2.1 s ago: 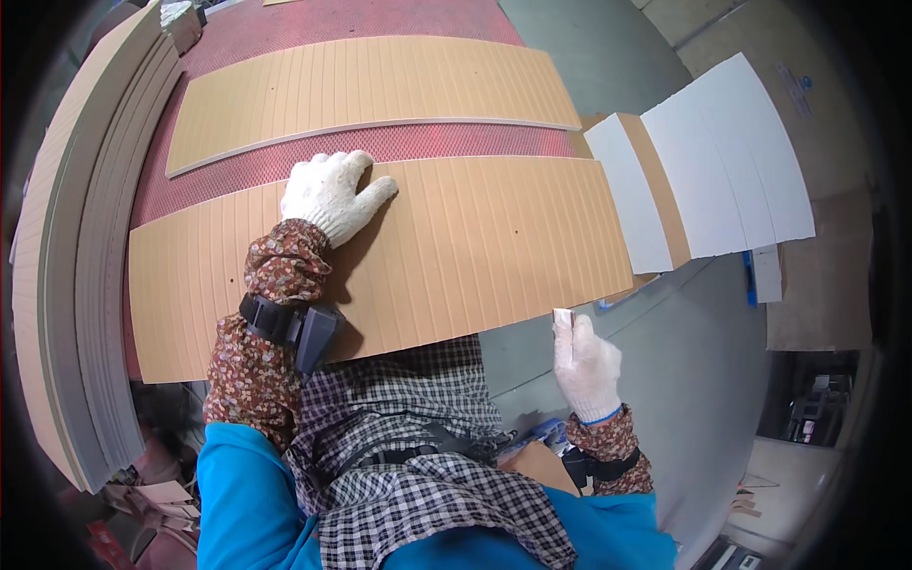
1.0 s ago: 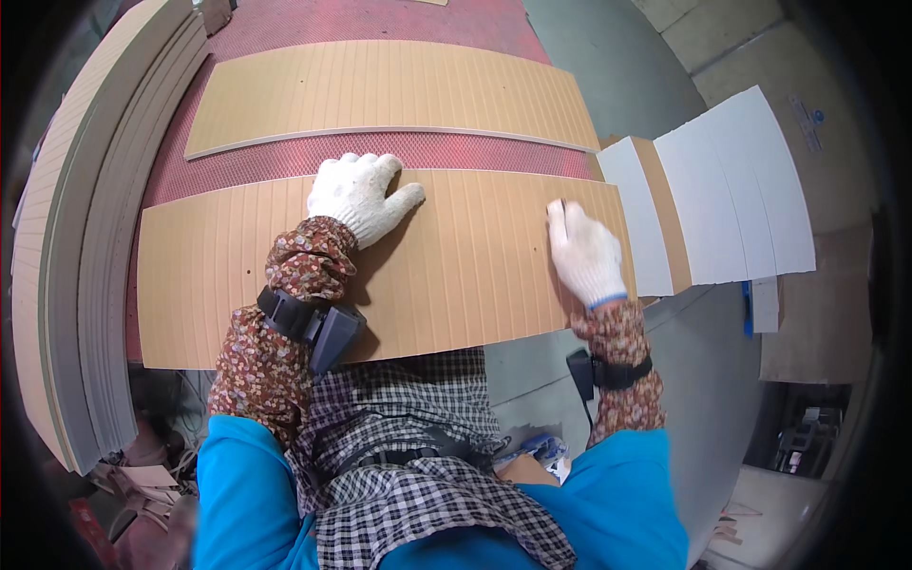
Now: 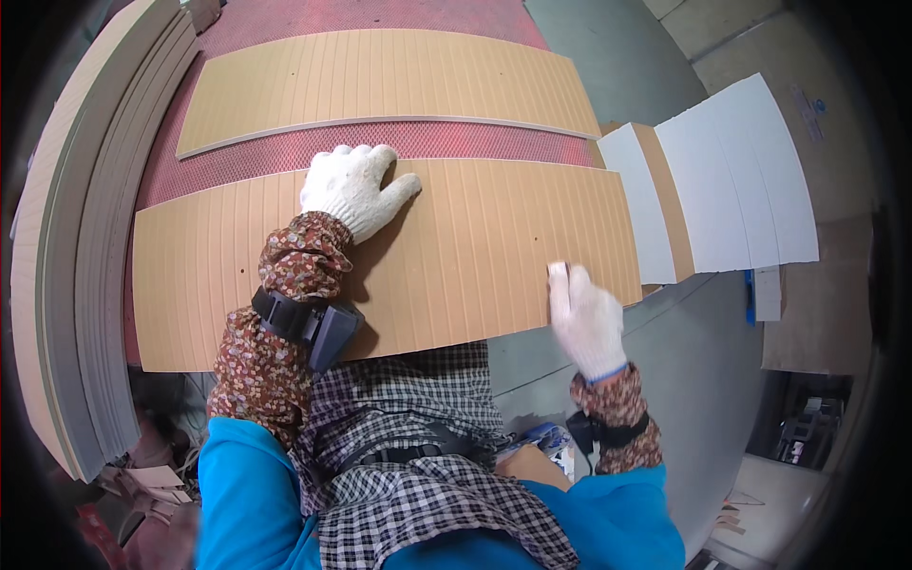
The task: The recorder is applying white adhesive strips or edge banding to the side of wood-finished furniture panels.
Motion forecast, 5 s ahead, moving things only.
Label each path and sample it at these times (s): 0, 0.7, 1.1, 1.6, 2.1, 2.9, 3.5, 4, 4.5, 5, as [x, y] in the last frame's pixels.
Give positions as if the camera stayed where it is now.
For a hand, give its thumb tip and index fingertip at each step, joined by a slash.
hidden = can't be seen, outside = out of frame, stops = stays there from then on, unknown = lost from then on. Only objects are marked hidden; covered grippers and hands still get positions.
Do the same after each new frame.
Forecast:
small white folded sanding pad: [557, 269] [546, 188] [563, 323] [553, 322] [525, 153] [553, 324] [538, 290] [512, 137] [543, 301] [532, 335]
right hand: [554, 276]/[564, 285] [544, 191]/[554, 205] [559, 327]/[569, 346] [549, 328]/[559, 338] [522, 156]/[533, 164] [547, 327]/[555, 343] [536, 298]/[545, 302] [510, 140]/[522, 147] [539, 303]/[550, 323] [526, 340]/[536, 352]

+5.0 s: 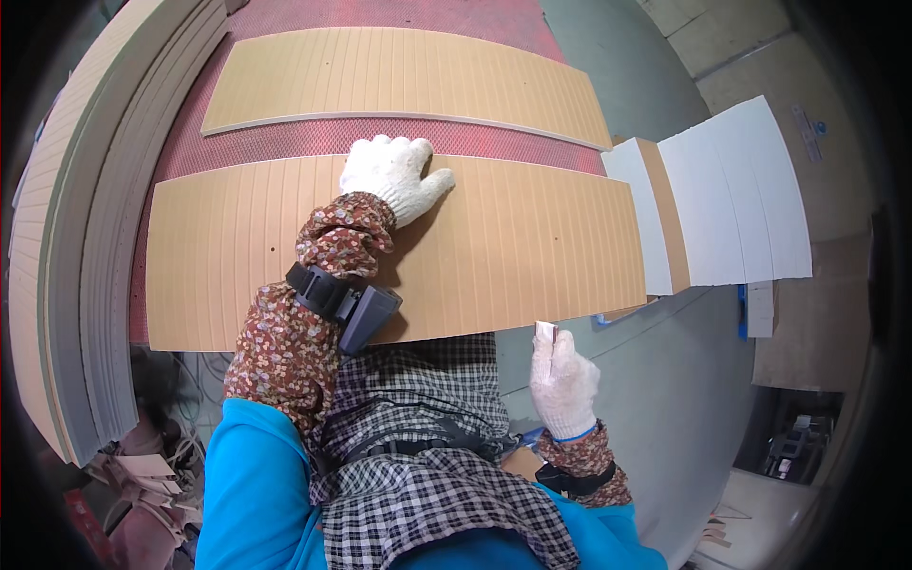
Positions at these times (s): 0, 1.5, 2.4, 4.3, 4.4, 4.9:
small white folded sanding pad: [544, 331] [544, 327] [533, 331] hidden hidden [500, 150]
left hand: [446, 181]/[417, 164] [449, 179]/[418, 166] [449, 178]/[419, 164] [408, 158]/[389, 142] [407, 159]/[389, 141] [437, 177]/[411, 162]
right hand: [539, 335]/[547, 347] [541, 333]/[549, 348] [528, 335]/[539, 352] [457, 146]/[460, 142] [457, 147]/[460, 143] [502, 153]/[503, 172]

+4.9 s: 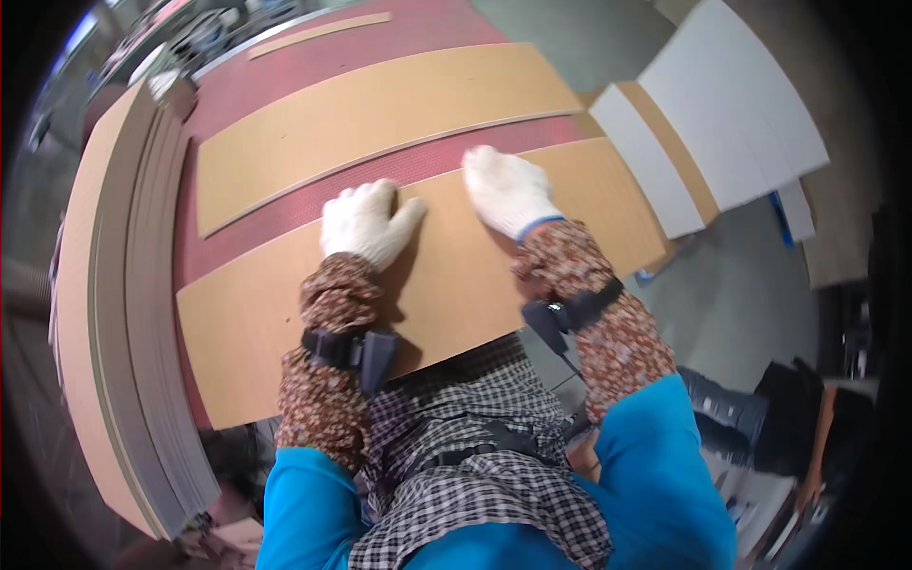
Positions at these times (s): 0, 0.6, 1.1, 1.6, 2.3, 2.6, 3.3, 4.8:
small white folded sanding pad: [469, 155] [548, 335] [547, 330] [545, 332] [538, 317] [489, 215] [502, 229] hidden
left hand: [417, 205]/[391, 198] [425, 205]/[393, 198] [426, 205]/[395, 193] [430, 204]/[399, 197] [430, 204]/[401, 199] [424, 206]/[397, 201] [429, 205]/[400, 198] [324, 138]/[327, 139]
right hand: [470, 158]/[482, 174] [541, 342]/[558, 354] [540, 340]/[556, 351] [541, 337]/[557, 351] [534, 318]/[551, 335] [491, 224]/[507, 236] [503, 235]/[523, 250] [399, 262]/[411, 257]

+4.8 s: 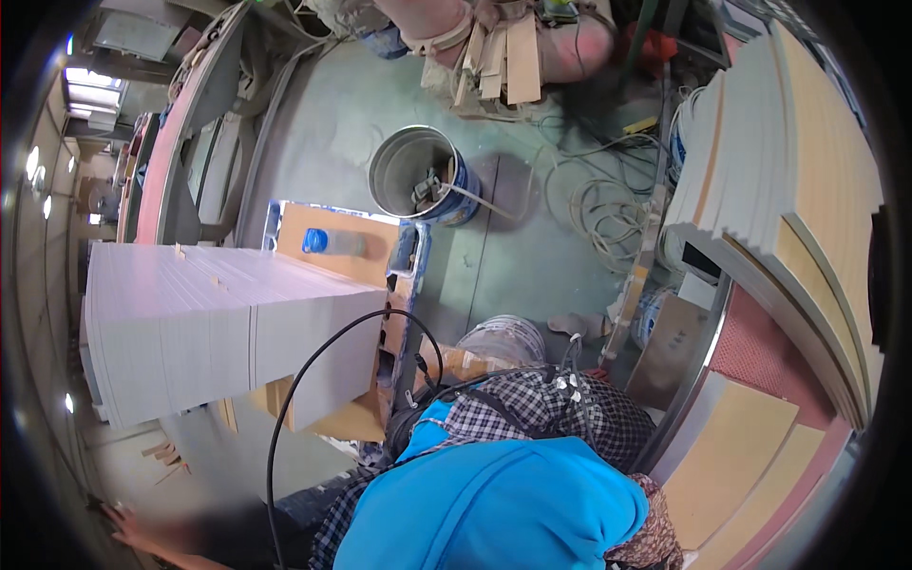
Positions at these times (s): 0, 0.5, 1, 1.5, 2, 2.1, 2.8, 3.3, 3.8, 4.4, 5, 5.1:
small white folded sanding pad: hidden hidden hidden outside outside outside [532, 569] outside outside [522, 551] outside outside
left hand: [726, 532]/[727, 525] [737, 535]/[736, 528] outside/[653, 563] [637, 566]/[652, 548] [638, 565]/[652, 550] [638, 565]/[653, 550] [644, 564]/[657, 546] [648, 561]/[655, 546] [649, 561]/[654, 548] [653, 559]/[658, 544] [730, 478]/[755, 457] [743, 428]/[768, 402]
right hand: [638, 510]/[632, 505] [637, 526]/[628, 522] outside outside outside outside [531, 568]/[512, 568] outside outside [523, 552]/[509, 555] outside outside

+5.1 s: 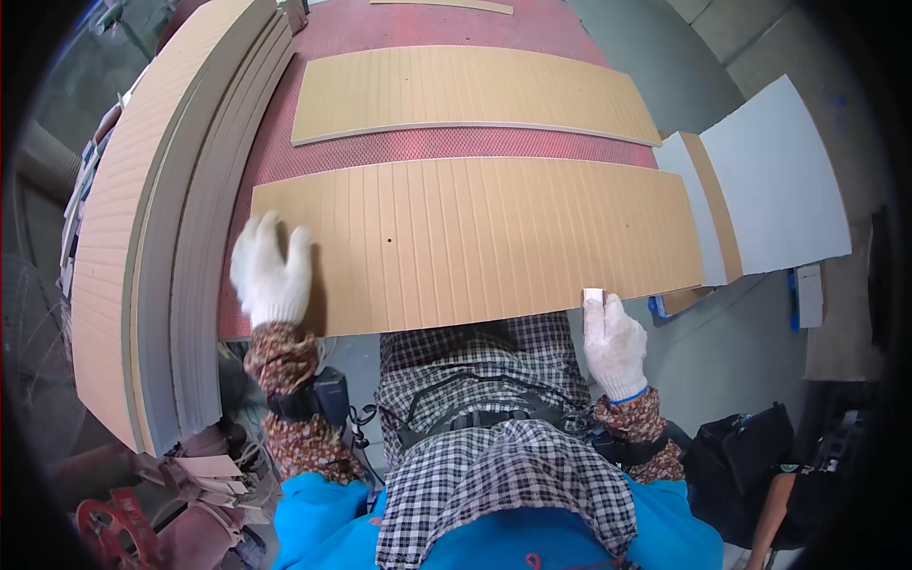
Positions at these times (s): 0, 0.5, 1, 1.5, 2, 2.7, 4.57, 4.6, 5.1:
small white folded sanding pad: [593, 295] [586, 294] [590, 289] [615, 276] [614, 295] [597, 239] [575, 167] [572, 158] [586, 214]
grooved wood-finish panel: [523, 235] [523, 237] [526, 237] [552, 229] [561, 226] [525, 232] stops
left hand: [299, 231]/[271, 214] [286, 263]/[254, 249] [282, 255]/[252, 245] [319, 255]/[285, 240] [381, 195]/[348, 167] [472, 155]/[450, 164] [479, 156]/[452, 160] stops
right hand: [590, 299]/[598, 310] [585, 303]/[590, 305] [586, 302]/[589, 294] [616, 281]/[611, 298] [611, 303]/[617, 305] [597, 244]/[607, 257] [579, 179]/[589, 191] [576, 165]/[585, 178] [586, 223]/[595, 231]

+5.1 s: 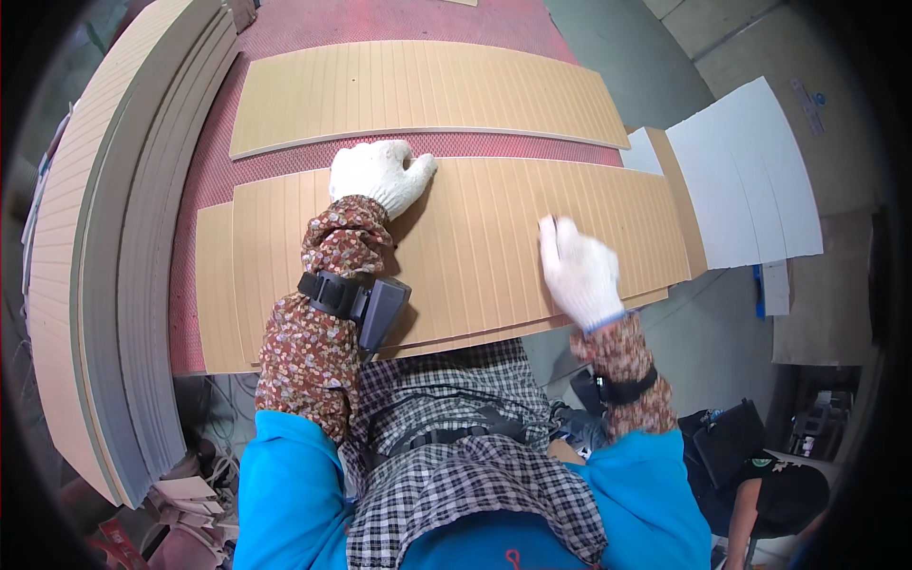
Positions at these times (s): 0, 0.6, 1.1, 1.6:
small white folded sanding pad: [546, 224] [548, 322] [552, 320] [533, 206]
right hand: [546, 234]/[556, 241] [543, 331]/[557, 344] [547, 334]/[555, 324] [534, 221]/[540, 214]

